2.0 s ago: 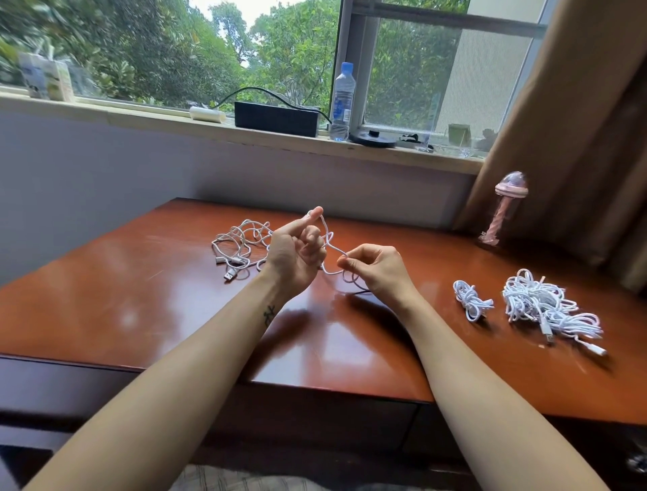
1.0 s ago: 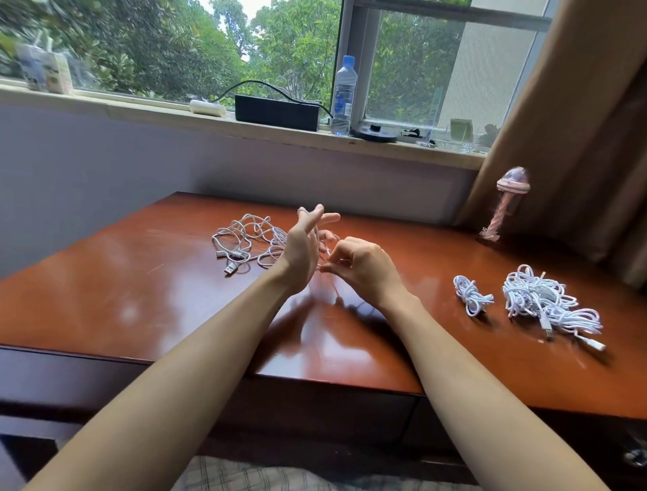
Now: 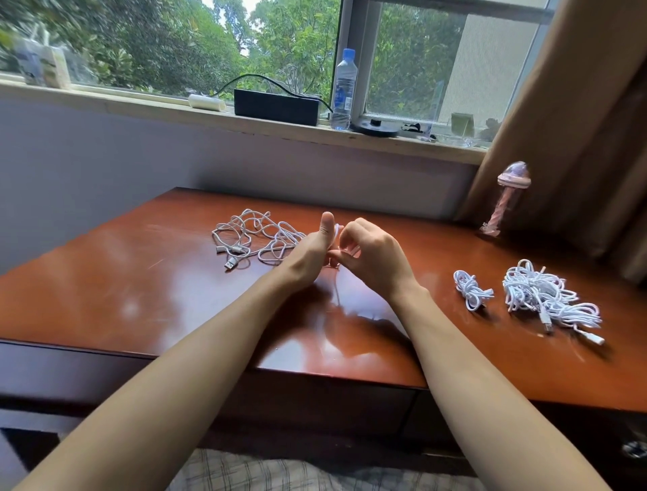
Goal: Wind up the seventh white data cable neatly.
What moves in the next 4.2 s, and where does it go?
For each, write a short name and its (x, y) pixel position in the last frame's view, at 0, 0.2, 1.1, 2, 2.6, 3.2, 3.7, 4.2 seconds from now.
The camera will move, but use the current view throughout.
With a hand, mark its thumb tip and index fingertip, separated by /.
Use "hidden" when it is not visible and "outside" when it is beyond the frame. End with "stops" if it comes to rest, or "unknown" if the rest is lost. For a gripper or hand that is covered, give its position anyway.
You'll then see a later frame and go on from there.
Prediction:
white data cable: (335, 245) (336, 245) (344, 241) (330, 231) (315, 241) (327, 228) (335, 233) (342, 240)
left hand: (335, 210)/(344, 254) (328, 208)/(333, 257) (352, 254)/(345, 274) (306, 205)/(324, 198) (276, 196)/(282, 209) (327, 244)/(331, 221) (336, 257)/(341, 240) (340, 245)/(333, 252)
right hand: (332, 250)/(349, 245) (333, 253)/(346, 243) (356, 244)/(356, 242) (354, 250)/(352, 250) (341, 251)/(335, 259) (336, 255)/(332, 254) (338, 242)/(347, 239) (342, 238)/(363, 239)

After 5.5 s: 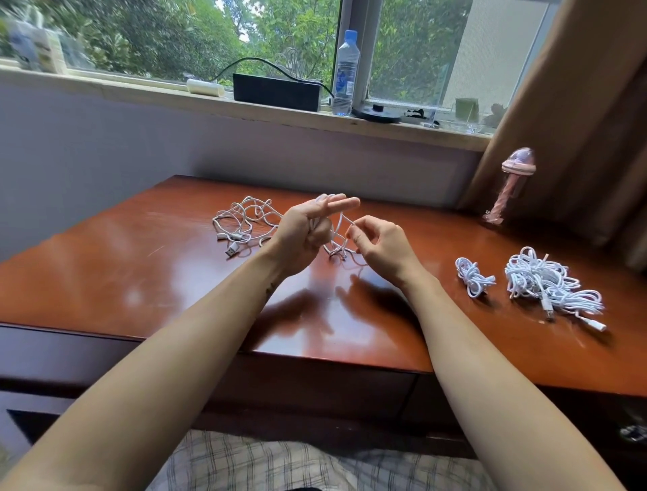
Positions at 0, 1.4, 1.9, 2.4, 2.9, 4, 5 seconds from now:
white data cable: (336, 229) (345, 227) (318, 215) (313, 216) (327, 216) (330, 233) (316, 210)
left hand: (326, 202)/(343, 202) (350, 236)/(357, 236) (316, 209)/(321, 190) (311, 204)/(306, 184) (329, 222)/(328, 192) (322, 203)/(334, 247) (303, 182)/(327, 190)
right hand: (352, 230)/(350, 238) (359, 209)/(367, 214) (348, 226)/(348, 230) (331, 252)/(323, 250) (337, 234)/(340, 236) (352, 235)/(358, 234) (350, 223)/(352, 221)

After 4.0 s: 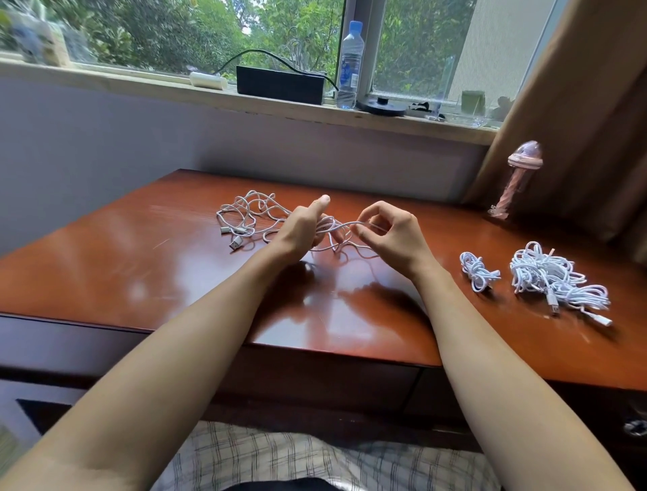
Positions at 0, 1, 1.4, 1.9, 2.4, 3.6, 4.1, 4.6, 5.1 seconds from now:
white data cable: (334, 227) (320, 203) (317, 203) (341, 221) (328, 200) (323, 198) (327, 207) (350, 217) (343, 207)
left hand: (326, 197)/(337, 241) (307, 175)/(331, 183) (303, 177)/(326, 187) (335, 209)/(353, 231) (320, 176)/(346, 184) (332, 202)/(331, 181) (331, 210)/(324, 224) (355, 221)/(354, 239) (338, 191)/(359, 194)
right hand: (355, 229)/(362, 227) (353, 216)/(356, 215) (361, 206)/(363, 212) (375, 199)/(371, 198) (364, 210)/(368, 214) (335, 235)/(347, 243) (352, 226)/(365, 233) (361, 201)/(364, 205) (356, 214)/(352, 212)

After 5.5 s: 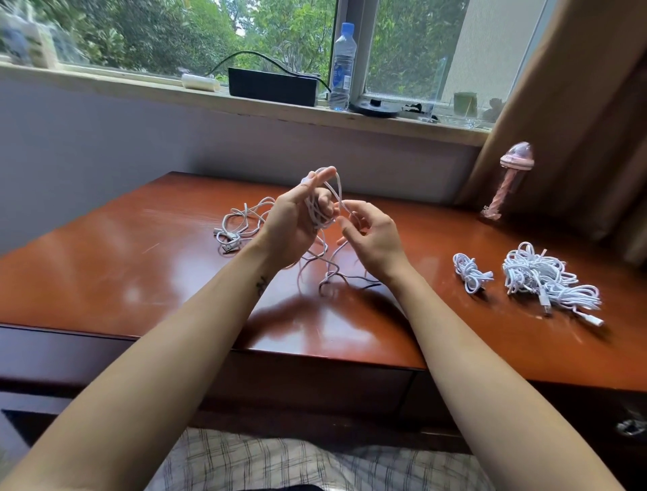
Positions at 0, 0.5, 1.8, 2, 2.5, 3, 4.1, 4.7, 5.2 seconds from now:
white data cable: (321, 207) (309, 205) (318, 202) (319, 211) (339, 214) (320, 205) (305, 209) (306, 208) (322, 212)
left hand: (315, 178)/(336, 177) (301, 173)/(312, 167) (332, 214)/(331, 215) (335, 219)/(320, 233) (337, 202)/(350, 229) (314, 186)/(336, 186) (272, 172)/(311, 188) (288, 174)/(323, 188) (332, 229)/(321, 234)
right hand: (340, 217)/(339, 206) (333, 243)/(326, 221) (354, 208)/(358, 192) (353, 209)/(357, 199) (355, 203)/(351, 214) (339, 225)/(331, 225) (325, 249)/(321, 251) (326, 234)/(323, 235) (333, 229)/(343, 220)

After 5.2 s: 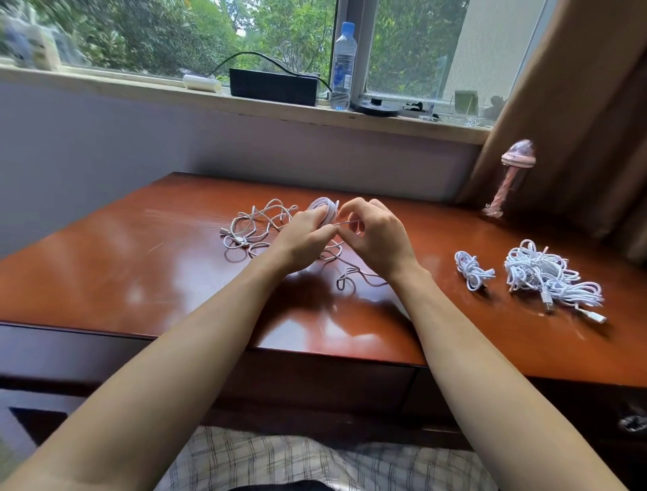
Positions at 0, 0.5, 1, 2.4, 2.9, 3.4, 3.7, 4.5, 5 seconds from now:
white data cable: (323, 211) (325, 213) (329, 216) (320, 201) (314, 205) (328, 211) (336, 222) (336, 231) (342, 226)
left hand: (334, 228)/(323, 233) (332, 228)/(316, 233) (340, 222)/(318, 233) (312, 184)/(341, 187) (308, 192)/(326, 190) (322, 206)/(334, 219) (334, 217)/(344, 236) (333, 221)/(329, 237) (359, 227)/(353, 231)
right hand: (335, 228)/(344, 218) (340, 224)/(344, 222) (343, 222)/(344, 219) (348, 215)/(345, 211) (337, 231)/(330, 225) (360, 217)/(359, 209) (360, 209)/(363, 203) (339, 224)/(335, 229) (349, 214)/(346, 217)

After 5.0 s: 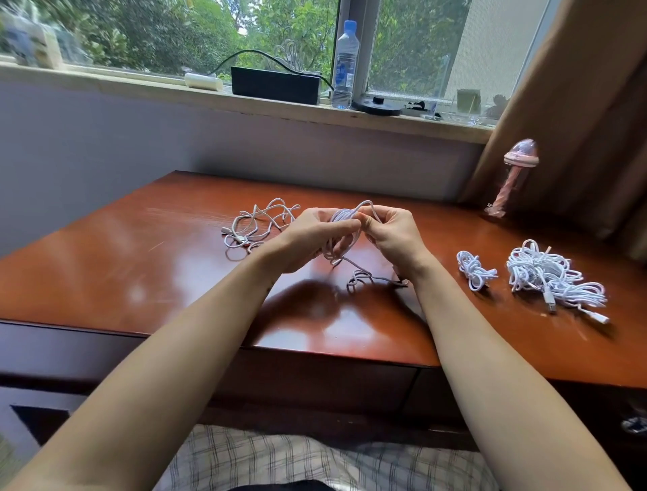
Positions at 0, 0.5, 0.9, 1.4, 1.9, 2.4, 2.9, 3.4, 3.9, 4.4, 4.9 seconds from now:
white data cable: (344, 225) (347, 214) (354, 210) (342, 209) (351, 217) (326, 195) (322, 205) (333, 218) (341, 232) (344, 243) (356, 217)
left hand: (361, 226)/(355, 231) (345, 218)/(346, 211) (350, 218)/(347, 218) (324, 209)/(332, 217) (332, 214)/(337, 225) (307, 195)/(316, 203) (305, 201)/(310, 212) (316, 212)/(319, 221) (324, 224)/(328, 228) (323, 233)/(333, 238) (329, 216)/(341, 216)
right hand: (350, 213)/(347, 216) (362, 206)/(358, 207) (371, 200)/(368, 203) (361, 203)/(359, 204) (382, 192)/(380, 199) (345, 221)/(346, 232) (337, 235)/(337, 233) (341, 220)/(346, 218) (347, 227)/(349, 223) (356, 229)/(361, 226) (360, 221)/(358, 212)

